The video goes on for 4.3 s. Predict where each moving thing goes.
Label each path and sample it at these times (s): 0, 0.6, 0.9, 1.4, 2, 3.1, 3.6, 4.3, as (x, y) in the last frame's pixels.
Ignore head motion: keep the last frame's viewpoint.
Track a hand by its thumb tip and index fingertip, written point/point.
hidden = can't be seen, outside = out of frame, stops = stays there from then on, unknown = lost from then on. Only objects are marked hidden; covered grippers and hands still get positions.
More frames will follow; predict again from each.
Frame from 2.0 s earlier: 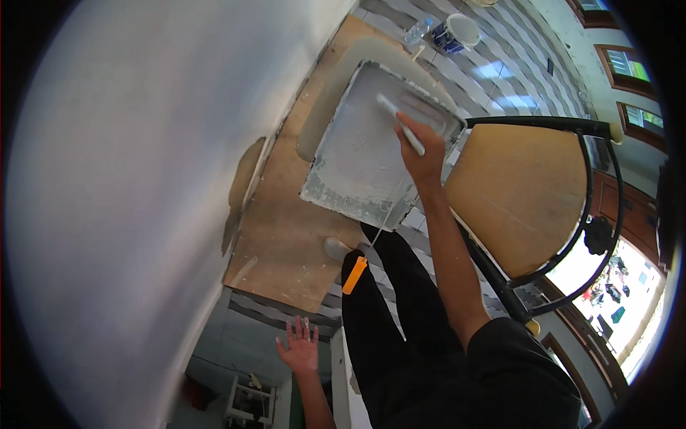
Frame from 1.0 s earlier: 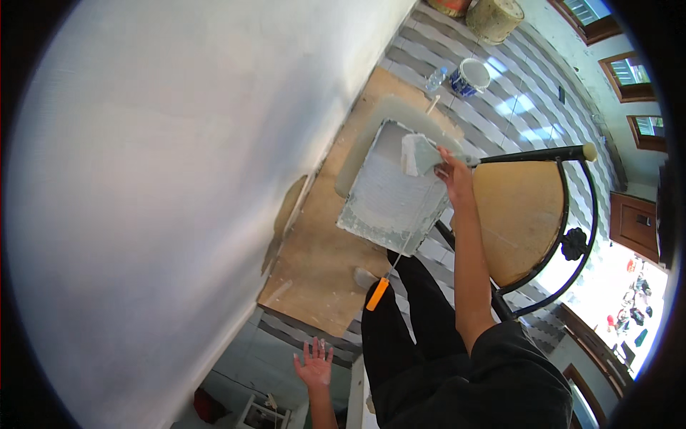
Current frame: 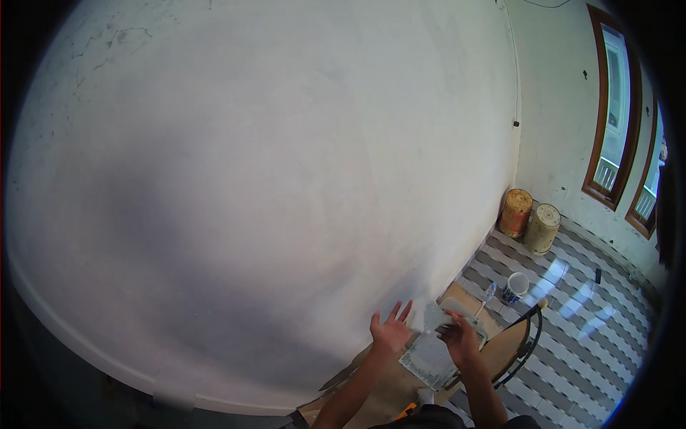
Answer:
wide gray-green paintbrush: (437, 317) (398, 170) (346, 80) (354, 105) (362, 134) hidden (360, 181) hidden
left hand: (378, 309)/(402, 303) (339, 279)/(364, 267) (322, 350)/(342, 342) (292, 419)/(304, 415) (284, 417)/(300, 410) (281, 423)/(296, 415) stops
right hand: (457, 317)/(449, 312) (418, 161)/(407, 161) (351, 63)/(352, 69) outside (371, 128)/(372, 128) (325, 10)/(319, 14) (366, 170)/(367, 171) (327, 41)/(321, 48)

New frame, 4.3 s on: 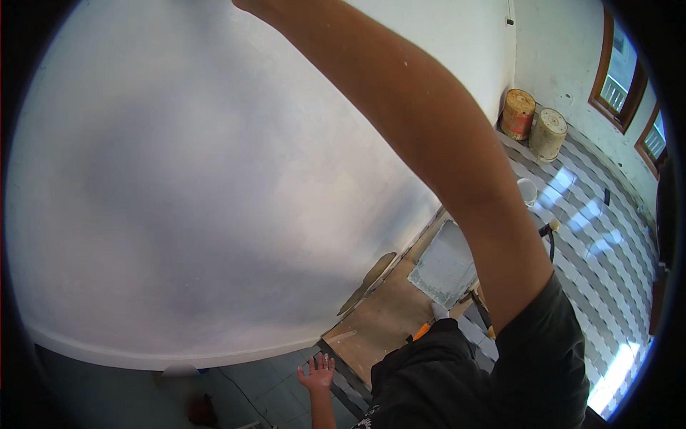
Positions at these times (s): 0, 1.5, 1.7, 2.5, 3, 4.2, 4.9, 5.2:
wide gray-green paintbrush: hidden hidden (440, 221) (449, 240) (451, 238) (418, 253) (379, 216) (370, 200)
left hand: (296, 367)/(310, 357) (299, 378)/(313, 370) (314, 382)/(327, 377) (354, 426)/outside unknown
right hand: outside (409, 55)/(384, 45) (456, 226)/(455, 217) (450, 243)/(447, 235) (451, 238)/(449, 235) (429, 255)/(425, 249) (379, 216)/(380, 214) (379, 193)/(377, 191)

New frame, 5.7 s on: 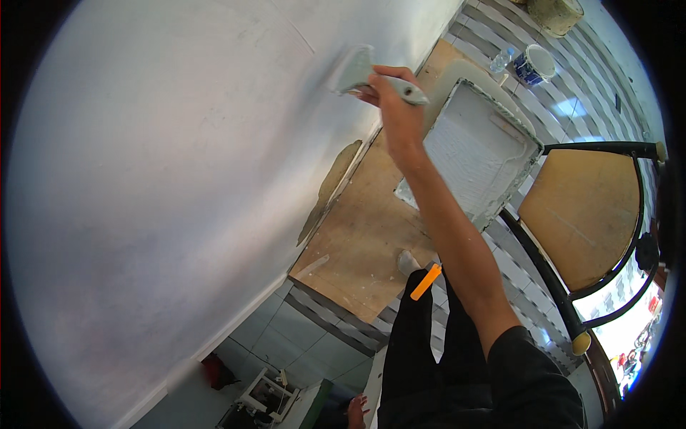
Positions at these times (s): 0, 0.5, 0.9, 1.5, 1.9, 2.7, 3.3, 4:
wide gray-green paintbrush: (364, 75) (283, 19) (351, 78) (294, 18) (296, 68) (376, 11) outside outside
left hand: (358, 396)/(361, 395) (363, 393)/(366, 391) (359, 393)/(362, 391) (366, 395)/(370, 392) (367, 396)/(369, 394) (359, 391)/(360, 391) (363, 395)/(366, 393) (360, 361)/(363, 359)
right hand: (374, 74)/(374, 68) (293, 7)/(293, 5) (380, 76)/(372, 68) outside (303, 54)/(305, 50) (400, 0)/outside unknown

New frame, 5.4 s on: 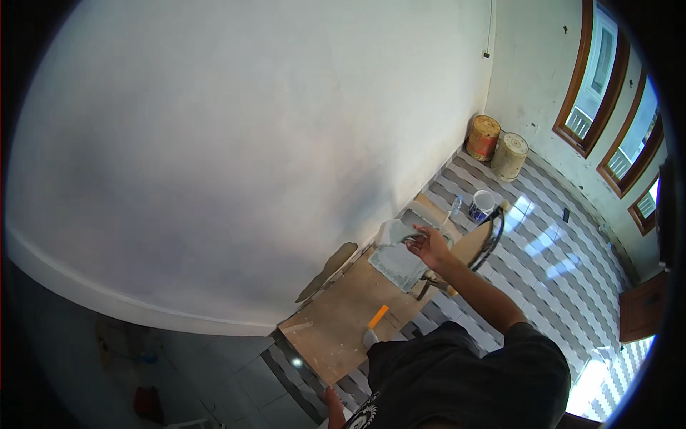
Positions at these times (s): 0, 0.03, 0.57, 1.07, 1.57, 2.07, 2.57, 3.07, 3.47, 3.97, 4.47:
wide gray-green paintbrush: (403, 232) (410, 232) (495, 226) (511, 173) (459, 185) (425, 220) (423, 239) (428, 229) (430, 210) (414, 169) (402, 141)
left hand: (327, 385)/(330, 386) (331, 385)/(334, 387) (414, 350)/(412, 349) (445, 336)/(442, 342) (493, 329)/(489, 331) (391, 330)/(378, 328) (381, 321)/(374, 314) (383, 318)/(374, 311) (404, 330)/(388, 328) (428, 310)/(421, 312) (441, 300)/(435, 302)
right hand: (420, 225)/(413, 224) (425, 227)/(418, 226) (509, 218)/(498, 220) (527, 173)/(518, 174) (465, 175)/(460, 179) (426, 215)/(424, 217) (425, 240)/(423, 239) (433, 220)/(430, 221) (439, 199)/(433, 202) (425, 165)/(423, 165) (411, 140)/(407, 139)

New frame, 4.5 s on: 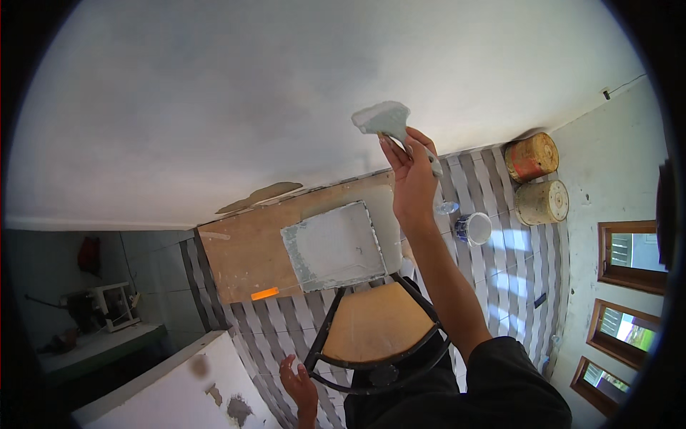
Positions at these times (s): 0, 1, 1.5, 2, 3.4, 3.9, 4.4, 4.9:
wide gray-green paintbrush: (393, 127) (390, 78) (382, 52) (400, 38) (372, 22) outside hidden (417, 173)
left hand: (299, 366)/(295, 359) (301, 365)/(299, 362) (299, 365)/(299, 365) (299, 365)/(298, 366) (303, 355)/(300, 354) (301, 353)/(299, 352) (311, 345)/(307, 345) (300, 342)/(296, 341)
right hand: (411, 139)/(407, 129) (403, 95)/(403, 89) (404, 41)/(400, 42) (417, 62)/(420, 54) (383, 46)/(387, 43) outside unknown

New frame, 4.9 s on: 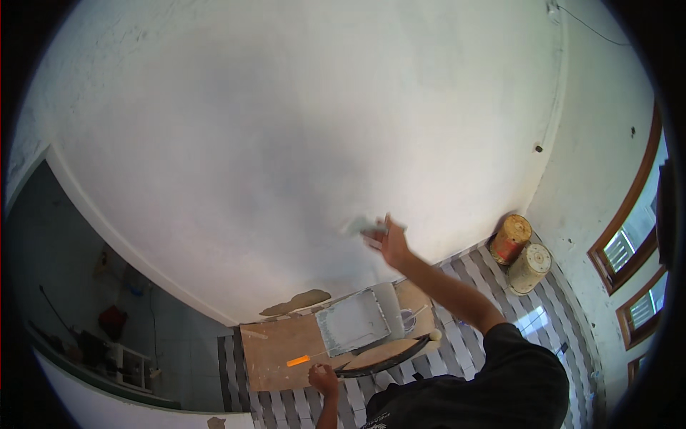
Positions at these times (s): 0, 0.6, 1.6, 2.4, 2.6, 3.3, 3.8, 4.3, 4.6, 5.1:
wide gray-green paintbrush: (367, 226) (436, 322) (451, 396) outside outside outside outside outside (414, 420) (408, 315)
left hand: (324, 365)/(322, 366) (334, 390)/(323, 392) outside outside outside outside outside outside outside outside
right hand: (388, 214)/(373, 220) (459, 316)/(449, 321) (478, 384)/(473, 388) outside outside outside outside outside (440, 418)/(434, 421) (427, 314)/(415, 311)

